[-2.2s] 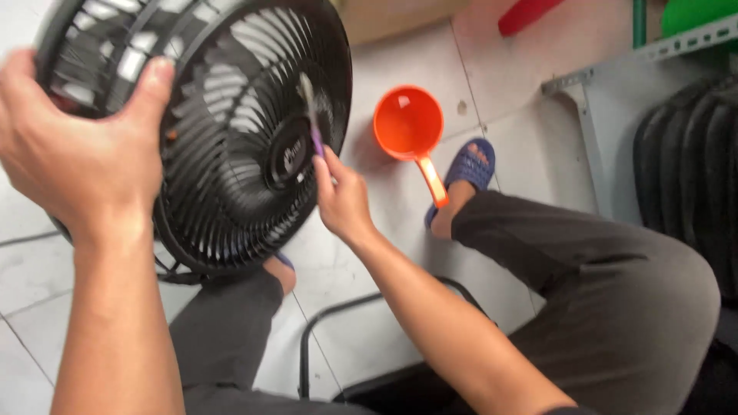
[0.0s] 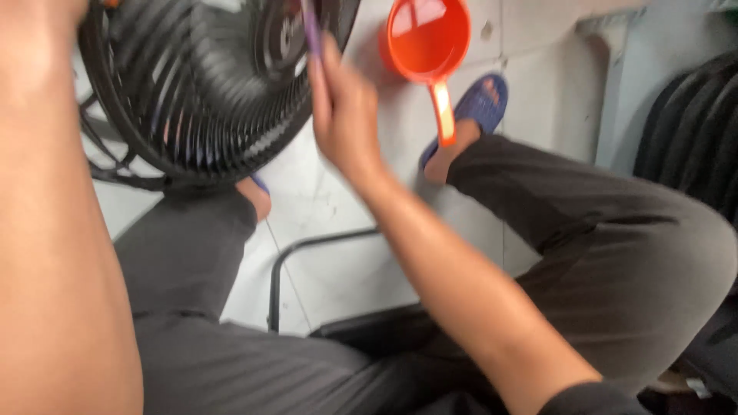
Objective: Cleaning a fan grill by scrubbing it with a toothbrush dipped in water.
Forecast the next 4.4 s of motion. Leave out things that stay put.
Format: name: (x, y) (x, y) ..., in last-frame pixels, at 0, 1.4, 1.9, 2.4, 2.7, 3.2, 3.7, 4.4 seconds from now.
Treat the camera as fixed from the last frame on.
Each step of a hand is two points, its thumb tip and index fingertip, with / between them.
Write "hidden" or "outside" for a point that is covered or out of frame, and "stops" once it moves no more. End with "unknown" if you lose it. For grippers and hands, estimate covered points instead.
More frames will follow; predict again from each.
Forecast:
purple and white toothbrush: (311, 25) (334, 48) (429, 75) (429, 79) (388, 50) (313, 16) (317, 59) (317, 21)
right hand: (313, 80)/(315, 51) (356, 98)/(345, 72) (438, 86)/(440, 96) (436, 89)/(429, 103) (391, 88)/(386, 71) (315, 80)/(309, 47) (318, 104)/(323, 78) (319, 72)/(321, 44)

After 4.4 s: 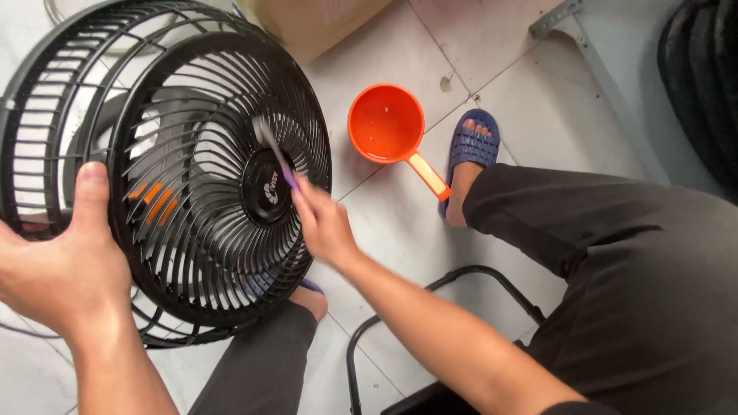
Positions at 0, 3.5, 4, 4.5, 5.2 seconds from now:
black round fan grill: (190, 173) hidden (203, 190) (196, 184) (190, 182)
purple and white toothbrush: (283, 164) (338, 209) (330, 212) (349, 191) (355, 181)
right hand: (297, 197)/(293, 175) (353, 227)/(346, 217) (351, 226)/(341, 227) (368, 207)/(360, 207) (373, 196)/(364, 185)

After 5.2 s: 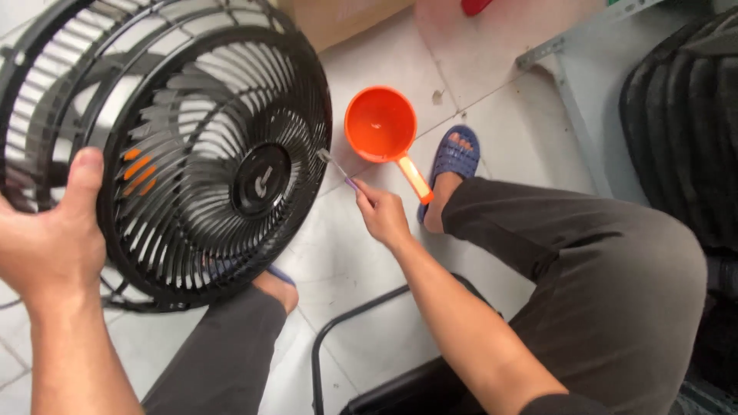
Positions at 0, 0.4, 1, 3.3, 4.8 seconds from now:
black round fan grill: (184, 156) (187, 156) (179, 160) hidden (283, 207)
purple and white toothbrush: (345, 175) (335, 181) (333, 183) (345, 171) (520, 57)
left hand: (86, 149)/(31, 150) (87, 148)/(25, 142) (92, 147)/(1, 134) unknown
right hand: (361, 192)/(353, 181) (355, 199)/(347, 189) (352, 200)/(341, 190) (364, 194)/(346, 182) (548, 101)/(514, 74)

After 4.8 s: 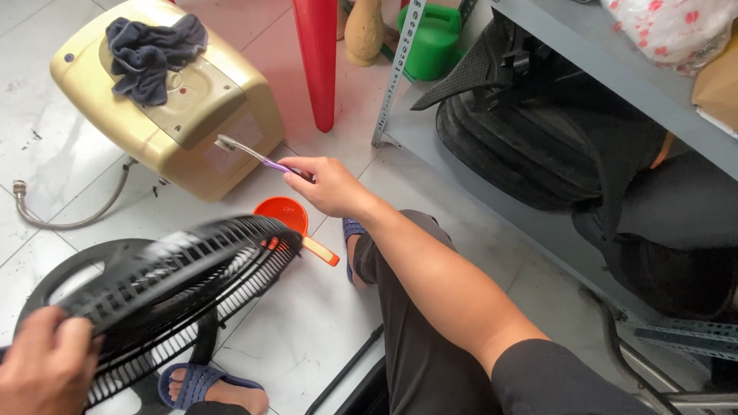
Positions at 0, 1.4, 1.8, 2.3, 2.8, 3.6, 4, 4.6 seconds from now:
black round fan grill: (179, 302) hidden (131, 353) (113, 314) (106, 331) (63, 322) (27, 304) (129, 370)
purple and white toothbrush: (264, 160) (256, 164) (260, 178) (272, 286) (260, 287) (299, 151) (174, 112) (112, 265)
right hand: (288, 174)/(276, 168) (285, 182)/(280, 168) (285, 190)/(279, 184) (288, 290)/(288, 282) (281, 283)/(288, 285) (286, 185)/(299, 184) (163, 133)/(167, 121) (129, 255)/(112, 247)

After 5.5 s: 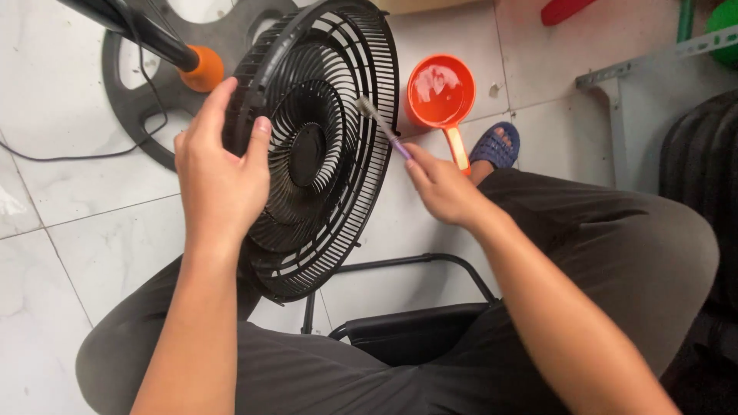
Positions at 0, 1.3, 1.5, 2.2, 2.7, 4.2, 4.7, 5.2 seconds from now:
black round fan grill: (311, 152) (347, 104) (339, 103) (315, 116) (305, 122) (303, 111) (308, 119) (307, 118)
purple and white toothbrush: (392, 137) (399, 175) (413, 156) (465, 113) (328, 172) (337, 178) (347, 188) (315, 151)
left hand: (260, 124)/(234, 81) (347, 154)/(263, 97) (310, 164)/(258, 88) (253, 113)/(237, 53) (261, 86)/(231, 45) (237, 53)/(210, 30) (232, 63)/(210, 43) (244, 61)/(221, 38)
right hand: (414, 158)/(408, 143) (397, 190)/(391, 183) (417, 167)/(411, 163) (466, 125)/(463, 121) (334, 194)/(331, 190) (346, 192)/(357, 196) (357, 195)/(365, 199) (318, 176)/(329, 186)

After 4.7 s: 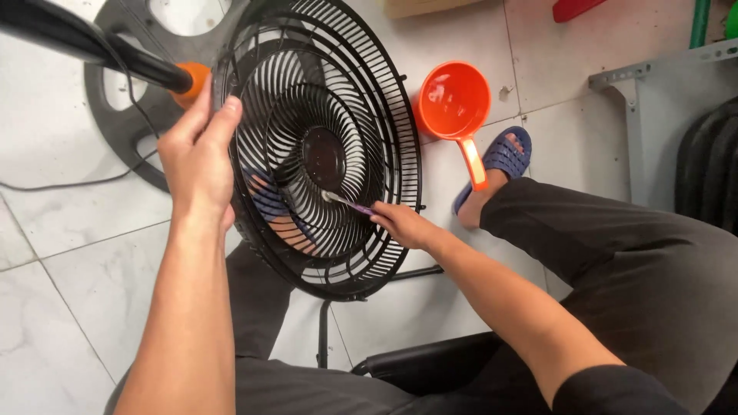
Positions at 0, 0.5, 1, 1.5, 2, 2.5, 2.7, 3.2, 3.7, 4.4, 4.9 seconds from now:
black round fan grill: (319, 152) (319, 152) (329, 146) (334, 149) (310, 122) (317, 126) (307, 130) (331, 175) (312, 133) (310, 129) (295, 129)
purple and white toothbrush: (355, 206) (322, 173) (335, 149) (319, 191) (469, 124) (400, 165) (372, 182) (388, 239) (419, 134) (439, 144) (304, 181)
left hand: (235, 100)/(208, 76) (248, 99)/(220, 72) (272, 111)/(242, 78) (270, 111)/(242, 79) (239, 133)/(186, 91) (238, 157)/(187, 104) (214, 134)/(185, 81) (210, 70)/(211, 81) (258, 183)/(189, 118) (274, 141)/(221, 65) (271, 121)/(227, 58)
right hand: (367, 214)/(375, 217) (326, 199)/(337, 208) (330, 168)/(327, 198) (322, 211)/(321, 234) (481, 140)/(474, 141) (419, 180)/(409, 171) (387, 199)/(380, 195) (397, 266)/(383, 282) (429, 155)/(409, 169) (442, 156)/(438, 153) (307, 202)/(299, 206)

